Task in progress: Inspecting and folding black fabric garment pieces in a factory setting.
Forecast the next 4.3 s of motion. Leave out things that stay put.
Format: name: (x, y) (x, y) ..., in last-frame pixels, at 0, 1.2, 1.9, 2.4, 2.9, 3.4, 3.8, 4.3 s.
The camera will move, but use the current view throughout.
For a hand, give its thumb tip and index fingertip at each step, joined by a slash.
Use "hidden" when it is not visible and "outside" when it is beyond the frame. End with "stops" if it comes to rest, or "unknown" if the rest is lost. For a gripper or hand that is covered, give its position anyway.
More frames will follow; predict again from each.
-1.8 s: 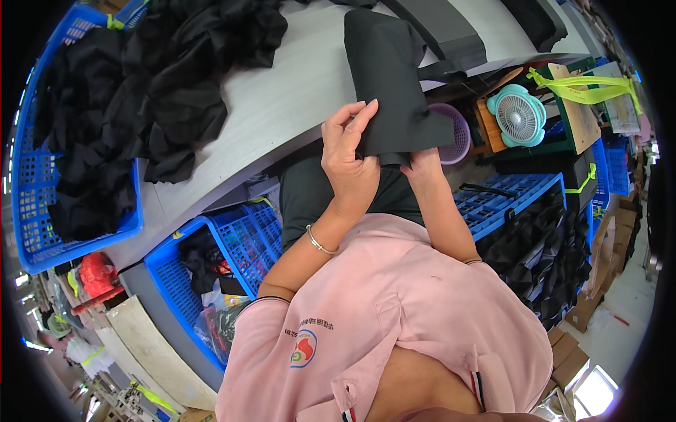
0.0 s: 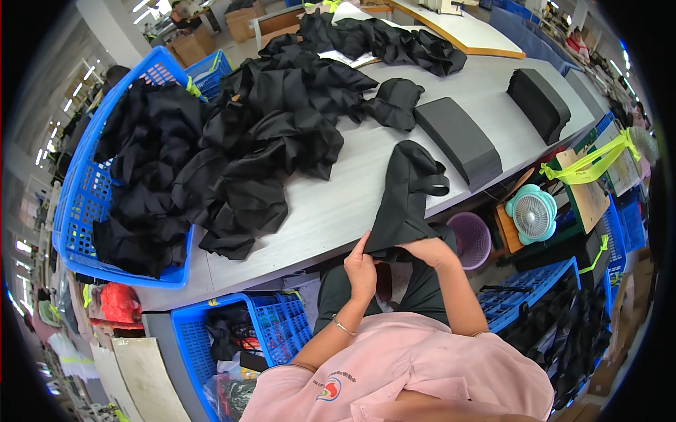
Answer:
black fabric pouch with strap: (407, 200) (404, 198) (413, 257) (423, 262) (562, 308) hidden hidden hidden
left hand: (371, 255)/(369, 230) (378, 255)/(374, 249) (384, 265)/(387, 256) (397, 278)/(400, 262) (419, 283)/(420, 269) (405, 285)/(407, 279) (398, 283)/(401, 277) (378, 271)/(381, 257)
right hand: (399, 232)/(393, 223) (384, 239)/(388, 239) (450, 252)/(447, 250) (442, 255)/(444, 257) (565, 327)/(576, 316) (587, 339)/(594, 339) (445, 206)/(444, 195) (398, 120)/(402, 102)

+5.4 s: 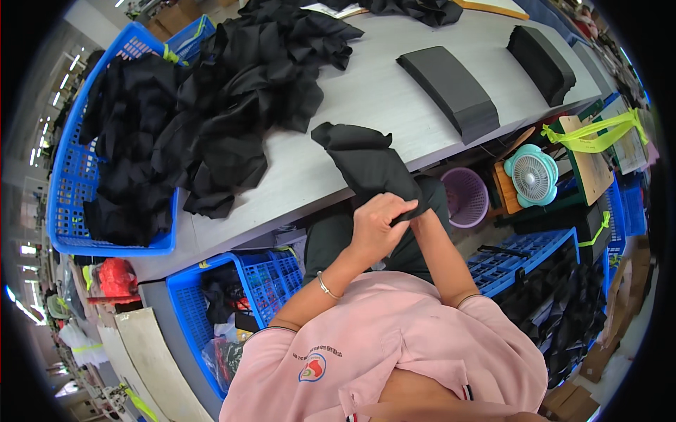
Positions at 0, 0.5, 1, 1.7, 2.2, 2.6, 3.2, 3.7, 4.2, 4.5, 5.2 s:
black fabric pouch with strap: (372, 169) (371, 189) (396, 201) (363, 177) (368, 218) (380, 215) (382, 264) (342, 227) (344, 247) (324, 241) (345, 219)
left hand: (405, 220)/(413, 204) (404, 233)/(408, 221) (420, 240)/(421, 237) (329, 140)/(334, 145) (366, 162)/(365, 164) (358, 180)/(361, 188) (353, 260)/(368, 261) (343, 179)/(342, 157) (351, 204)/(364, 190) (319, 209)/(333, 195) (341, 207)/(353, 193)
right hand: (373, 192)/(374, 186) (377, 178)/(373, 180) (396, 148)/(383, 152) (370, 199)/(366, 185) (420, 209)/(427, 186) (418, 203)/(407, 196) (318, 250)/(317, 252) (376, 225)/(373, 220) (371, 201)/(369, 191) (380, 225)/(375, 224) (388, 205)/(390, 178)

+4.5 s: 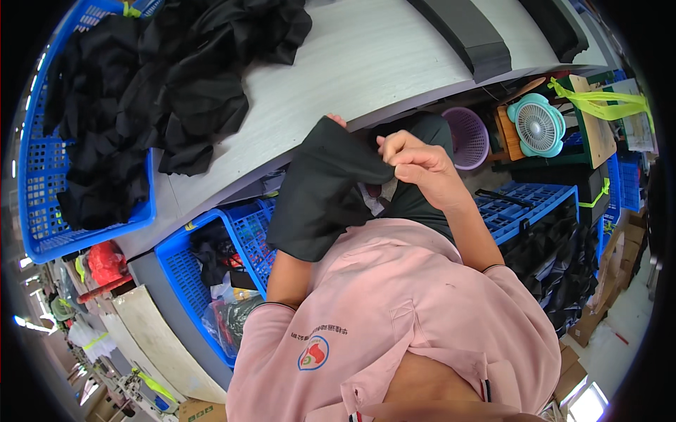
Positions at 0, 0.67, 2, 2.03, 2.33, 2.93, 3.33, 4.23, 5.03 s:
black fabric pouch with strap: (322, 188) (346, 160) (374, 55) (378, 53) (386, 58) (374, 58) (364, 50) (359, 43) (359, 43)
left hand: (314, 151)/(328, 133) (339, 147)/(352, 131) (326, 78)/(337, 72) (330, 80)/(339, 71) (332, 73)/(330, 64) (356, 91)/(363, 80) (333, 80)/(334, 67) (353, 91)/(313, 67) (396, 118)/(392, 94)
right hand: (390, 168)/(383, 167) (396, 144)/(400, 112) (397, 80)/(381, 78) (399, 78)/(383, 77) (374, 91)/(380, 83) (408, 80)/(402, 79) (409, 82)/(410, 70) (452, 39)/(460, 26) (454, 89)/(457, 89)

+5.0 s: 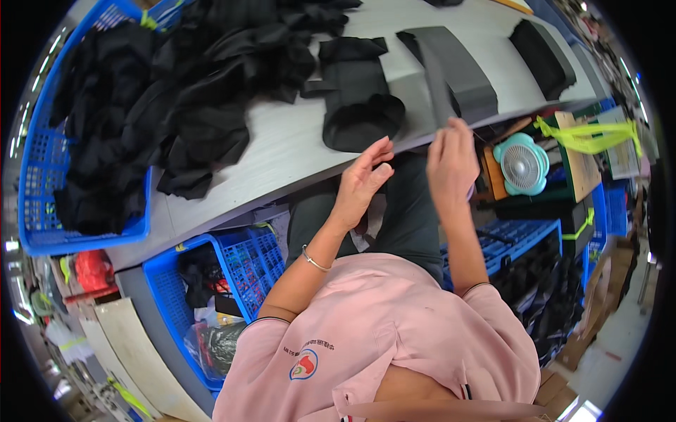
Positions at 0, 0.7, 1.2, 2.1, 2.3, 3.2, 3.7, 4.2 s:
black fabric pouch with strap: (356, 93) (356, 93) (359, 86) (380, 65) (388, 88) (409, 118) (407, 132) (406, 117)
dark gray flat insert sheet: (436, 84) (363, 183) (387, 186) (382, 143) (388, 152) (409, 188) hidden hidden
left hand: (385, 163)/(382, 140) (379, 181)/(381, 165) (336, 128)/(335, 114) (364, 121)/(369, 101) (387, 161)/(407, 144) (386, 174)/(397, 136) (388, 194)/(398, 149) (357, 182)/(354, 151)
right hand: (440, 136)/(443, 136) (402, 220)/(412, 198) (404, 201)/(406, 177) (387, 155)/(394, 130) (396, 150)/(400, 138) (424, 140)/(413, 128) (420, 139)/(406, 127) (395, 140)/(394, 125)

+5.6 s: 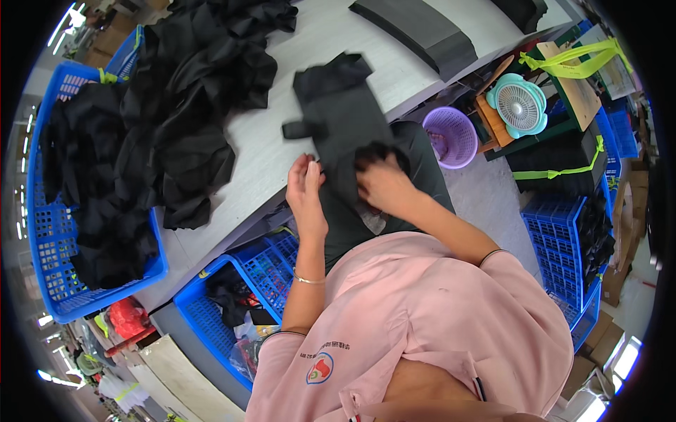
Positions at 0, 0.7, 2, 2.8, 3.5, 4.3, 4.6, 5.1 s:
black fabric pouch with strap: (343, 118) (379, 178) (523, 411) hidden hidden hidden hidden hidden
black fabric pouch with strap: hidden hidden hidden hidden (296, 36) (367, 140) (412, 160) (438, 162)
left hand: (318, 166)/(316, 157) (340, 176)/(365, 167) (350, 184)/(351, 182) (359, 205)/(361, 200) (338, 194)/(334, 178) (396, 181)/(402, 165) (430, 226)/(436, 216) (423, 199)/(429, 196)
right hand: (358, 188)/(357, 179) (405, 172)/(392, 172) (512, 414)/(500, 413) (408, 132)/(404, 124) (310, 82)/(304, 66) (375, 156)/(371, 148) (386, 142)/(381, 136) (404, 141)/(406, 135)

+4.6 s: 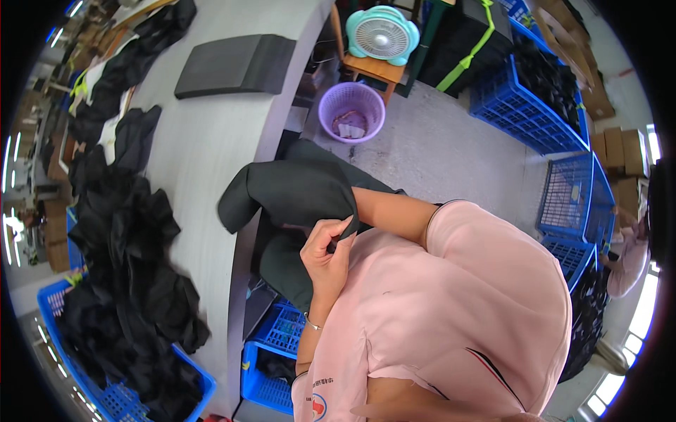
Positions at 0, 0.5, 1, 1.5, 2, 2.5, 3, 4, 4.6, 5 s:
black fabric pouch with strap: (290, 193) (313, 175) (241, 202) (239, 206) (291, 216) (304, 220) (309, 218) (329, 238) (277, 219) (262, 247)
left hand: (350, 231)/(347, 220) (325, 216)/(328, 209) (197, 197)/(203, 190) (195, 201)/(197, 191) (268, 208)/(273, 208) (287, 202)/(288, 201) (295, 190)/(296, 190) (286, 224)/(301, 211) (263, 192)/(270, 167) (236, 221)/(225, 199)
right hand: (261, 197)/(255, 195) (272, 184)/(269, 179) (255, 240)/(257, 240) (302, 220)/(300, 172) (301, 208)/(296, 188) (309, 205)/(299, 196) (309, 199)/(311, 185) (284, 186)/(294, 180) (301, 259)/(292, 254) (308, 195)/(311, 191)

